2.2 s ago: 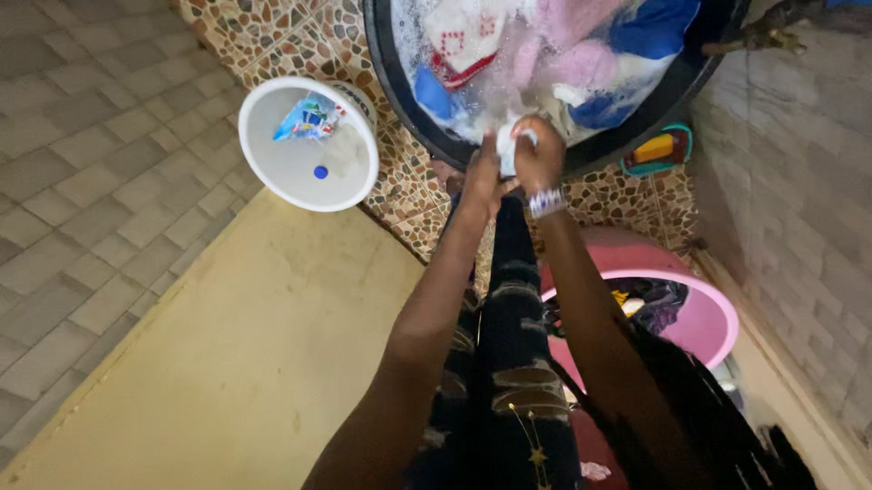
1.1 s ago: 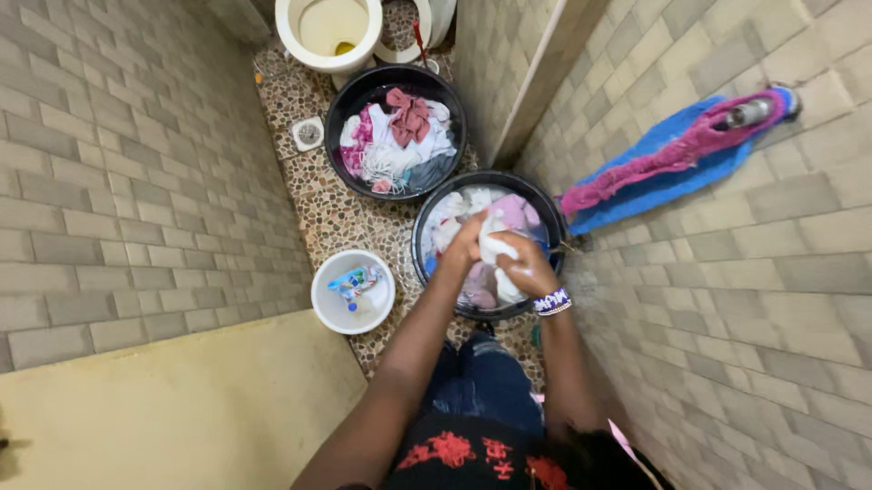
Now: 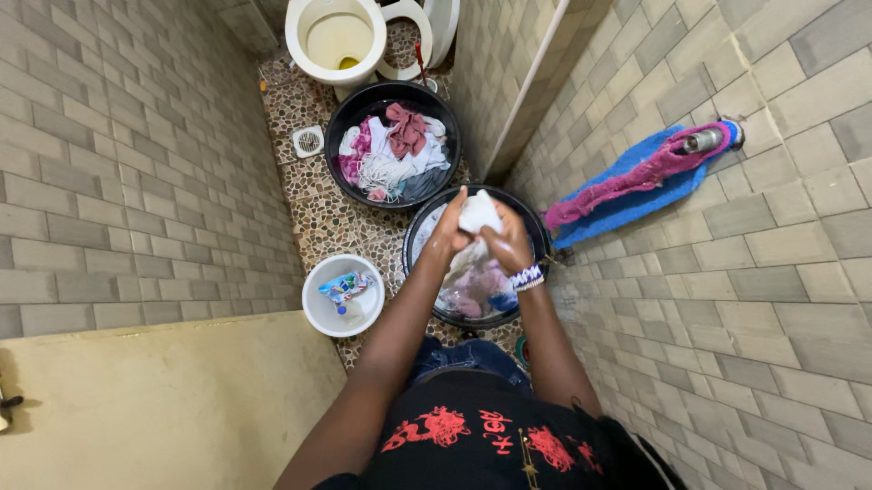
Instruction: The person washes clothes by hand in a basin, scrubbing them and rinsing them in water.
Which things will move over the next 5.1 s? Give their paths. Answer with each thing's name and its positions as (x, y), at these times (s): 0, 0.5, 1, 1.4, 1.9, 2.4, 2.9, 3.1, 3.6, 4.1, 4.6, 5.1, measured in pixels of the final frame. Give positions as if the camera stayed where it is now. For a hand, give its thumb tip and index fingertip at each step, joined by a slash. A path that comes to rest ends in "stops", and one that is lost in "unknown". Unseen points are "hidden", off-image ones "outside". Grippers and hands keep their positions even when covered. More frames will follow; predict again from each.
small white cloth: (478, 220) (487, 205) (493, 198) (494, 198) (503, 201) (492, 204) (489, 206) (485, 209) (465, 244) (474, 309) (459, 300) (468, 300)
left hand: (469, 191)/(483, 200) (471, 175)/(490, 191) (465, 171)/(497, 174) (477, 173)/(487, 166) (470, 181)/(477, 178) (487, 174)/(483, 169) (483, 165)/(488, 187) (484, 165)/(489, 186) (445, 210)/(457, 225) (456, 319)/(455, 311) (447, 300)/(453, 291) (461, 305)/(459, 302)
right hand: (480, 228)/(479, 199) (488, 206)/(495, 214) (491, 221)/(497, 222) (506, 232)/(511, 205) (544, 207)/(525, 192) (496, 199)/(504, 195) (498, 185)/(496, 193) (494, 190)/(493, 199) (486, 229)/(476, 236) (479, 306)/(474, 298) (467, 294)/(463, 287) (480, 278)/(479, 272)

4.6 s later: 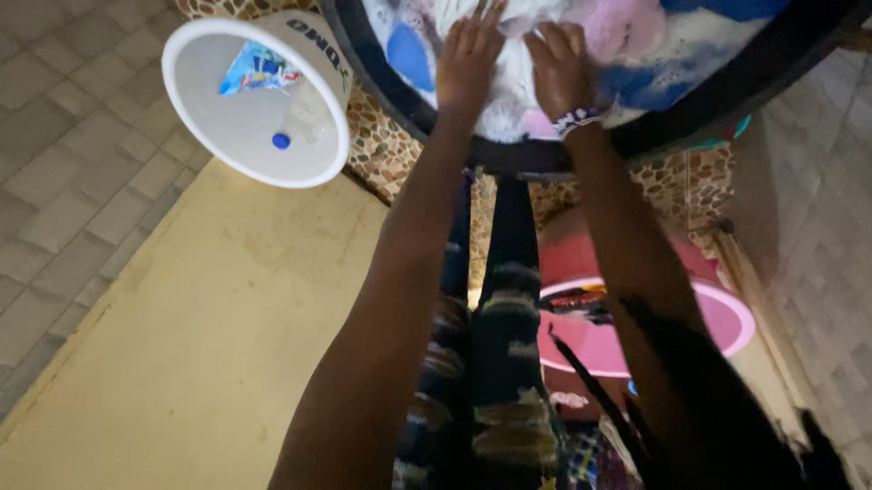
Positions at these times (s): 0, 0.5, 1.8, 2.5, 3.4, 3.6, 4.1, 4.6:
small white cloth: (515, 65) (538, 79) (501, 105) (499, 99) (553, 47) (521, 93) (475, 72) (470, 86)
left hand: (485, 63)/(498, 33) (520, 93)/(515, 83) (490, 66)/(505, 69) (479, 38)/(480, 46) outside/(525, 3) (507, 7)/(541, 27) (436, 60)/(467, 57) (426, 46)/(461, 40)
right hand: (536, 52)/(524, 34) (577, 2)/outside (499, 61)/(514, 54) (500, 75)/(514, 73) (570, 36)/(577, 16) (507, 113)/(519, 86) (485, 82)/(479, 29) (496, 61)/(493, 74)

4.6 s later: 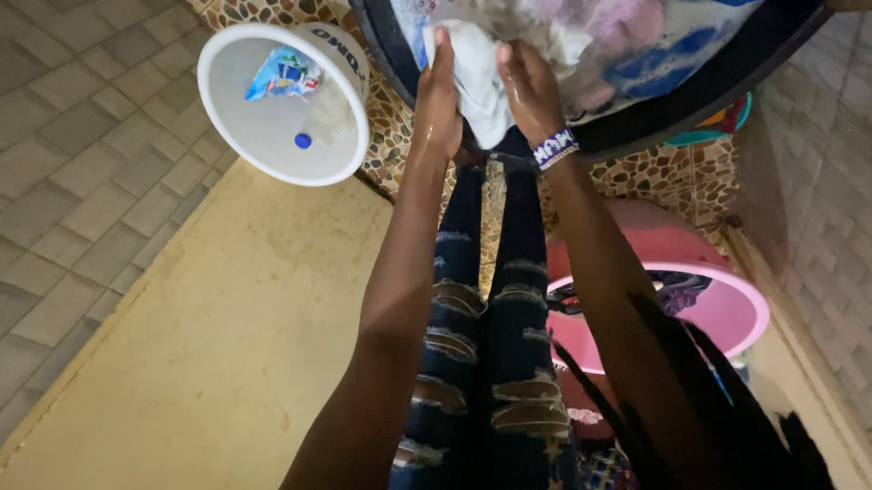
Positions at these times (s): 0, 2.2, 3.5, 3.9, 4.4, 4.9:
small white cloth: (478, 79) (518, 56) (531, 87) (516, 103) (518, 127) (513, 78)
left hand: (439, 40)/(470, 37) (476, 14)/(472, 22) (534, 111)/(530, 91) (511, 69)/(519, 67) (498, 45)/(527, 63) (487, 53)/(499, 51)

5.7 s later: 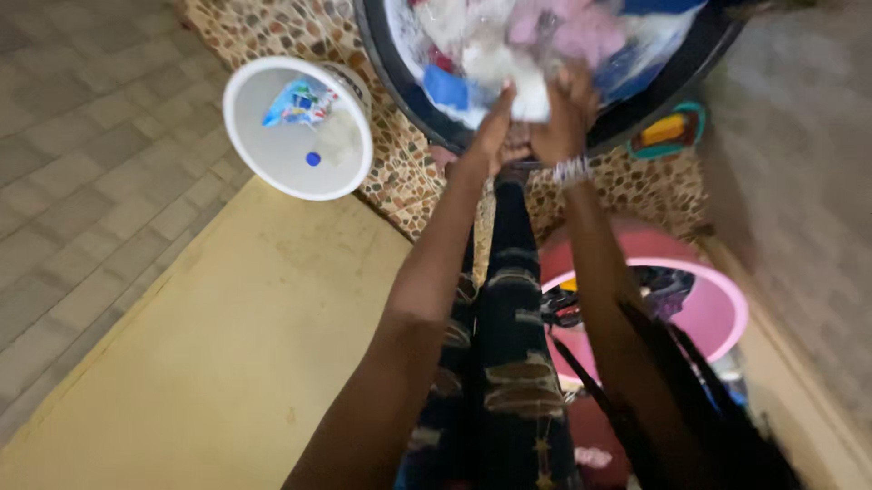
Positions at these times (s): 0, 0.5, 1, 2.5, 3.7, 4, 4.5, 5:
small white cloth: (520, 88) (577, 222) outside outside outside hidden outside outside
left hand: (511, 84)/(524, 94) (567, 137)/(605, 153) unknown
right hand: (533, 108)/(551, 75) outside unknown

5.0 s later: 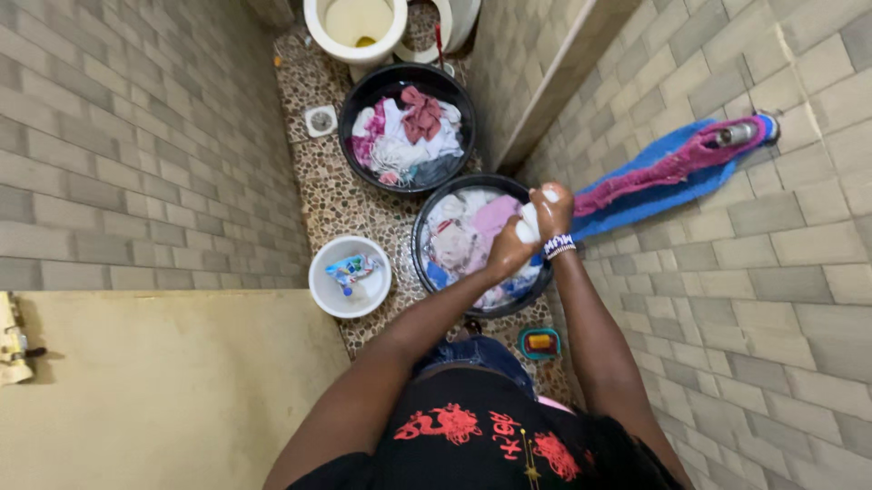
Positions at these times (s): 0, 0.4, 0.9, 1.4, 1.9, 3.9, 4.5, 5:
small white cloth: (530, 222) (526, 225) (509, 242) (425, 124) (417, 123) hidden hidden hidden
left hand: (544, 240)/(528, 220) (535, 243)/(515, 227) (497, 233)/(499, 235) (415, 147)/(430, 150) (450, 256)/(451, 250) (450, 251)/(450, 245) (443, 266)/(448, 264) (444, 252)/(448, 259)
right hand: (533, 191)/(540, 194) (530, 197)/(536, 201) (536, 210)/(514, 210) (476, 152)/(471, 145) (454, 247)/(453, 242) (469, 274)/(476, 261) (468, 255)/(468, 254) (496, 256)/(501, 254)

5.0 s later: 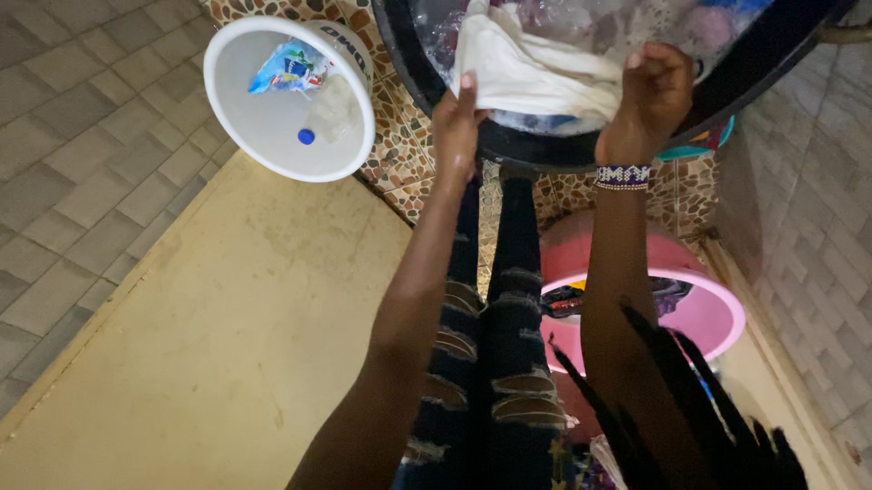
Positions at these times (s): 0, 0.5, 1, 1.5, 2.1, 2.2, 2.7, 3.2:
white garment: (531, 73) (591, 31) (584, 20) (510, 48) (497, 77) (499, 70) (520, 47) (516, 72)
left hand: (469, 78)/(483, 78) (542, 84)/(546, 38) outside (518, 43)/(508, 44) (479, 7)/(514, 10) (481, 7)/(514, 10) (400, 43)/(431, 39) (485, 82)/(488, 45)
right hand: (626, 59)/(644, 54) (702, 31)/(712, 31) (597, 29)/(595, 25) (541, 25)/(542, 18) (476, 114)/(495, 93) (479, 101)/(497, 85) (581, 80)/(578, 74) (539, 67)/(536, 53)

